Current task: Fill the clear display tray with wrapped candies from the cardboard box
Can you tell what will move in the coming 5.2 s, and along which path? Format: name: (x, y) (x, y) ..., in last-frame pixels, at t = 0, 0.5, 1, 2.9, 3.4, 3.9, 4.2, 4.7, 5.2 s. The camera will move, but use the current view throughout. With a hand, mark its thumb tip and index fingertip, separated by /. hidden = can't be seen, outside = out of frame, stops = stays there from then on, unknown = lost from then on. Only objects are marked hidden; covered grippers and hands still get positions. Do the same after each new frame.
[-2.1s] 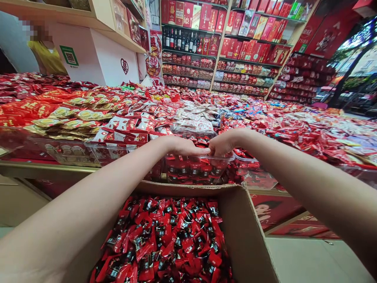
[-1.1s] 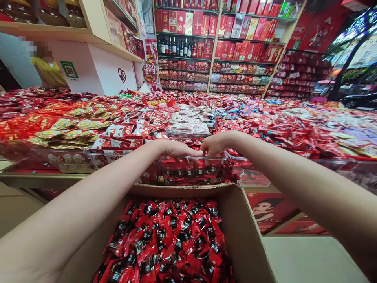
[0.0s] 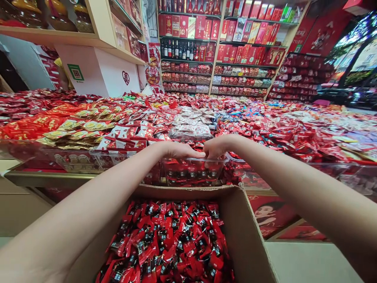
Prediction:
left hand: (206, 157)/(205, 163) (181, 177)/(184, 181) (167, 260)/(177, 243) unknown
right hand: (204, 171)/(207, 168) (207, 184)/(209, 187) (198, 268)/(194, 269) unknown

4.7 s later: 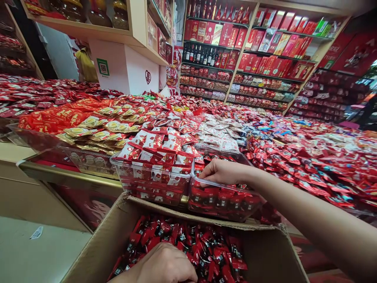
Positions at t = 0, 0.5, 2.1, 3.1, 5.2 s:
red and black wrapped candy: hidden hidden hidden (207, 260) (210, 169)
right hand: (203, 184)/(199, 187) (203, 177)/(200, 180) outside outside/(211, 258) (213, 181)/(219, 181)

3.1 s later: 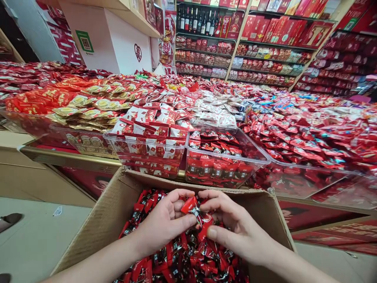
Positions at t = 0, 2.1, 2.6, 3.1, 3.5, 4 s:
red and black wrapped candy: (197, 215) (204, 144) hidden hidden hidden hidden
right hand: (207, 232)/(201, 213) (207, 155)/(212, 154) unknown

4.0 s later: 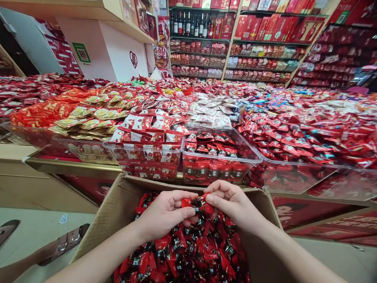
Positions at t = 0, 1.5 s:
red and black wrapped candy: (198, 204) (208, 218)
right hand: (206, 197)/(205, 196) (218, 217)/(216, 212)

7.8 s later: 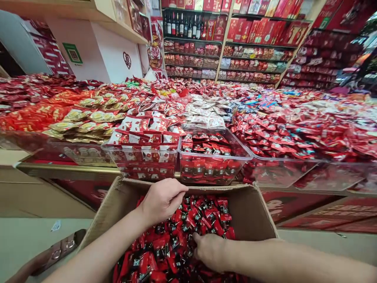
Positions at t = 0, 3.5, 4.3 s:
left hand: (183, 193)/(190, 191) (170, 183)/(177, 177) (174, 186)/(176, 186)
right hand: (208, 260)/(202, 259) (190, 141)/(191, 146) (210, 242)/(199, 228)

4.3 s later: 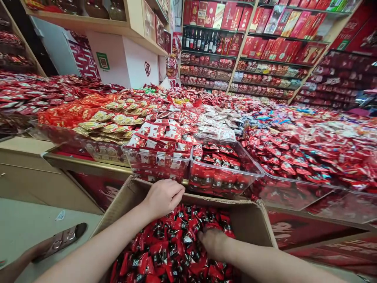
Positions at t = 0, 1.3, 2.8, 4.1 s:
red and black wrapped candy: hidden (202, 201) (212, 155) hidden
left hand: (184, 191)/(185, 192) (196, 202)/(205, 196) (182, 188)/(188, 187) (183, 189)/(189, 188)
right hand: (212, 255)/(202, 239) (210, 196)/(204, 202) (210, 159)/(215, 157) (211, 165)/(211, 167)

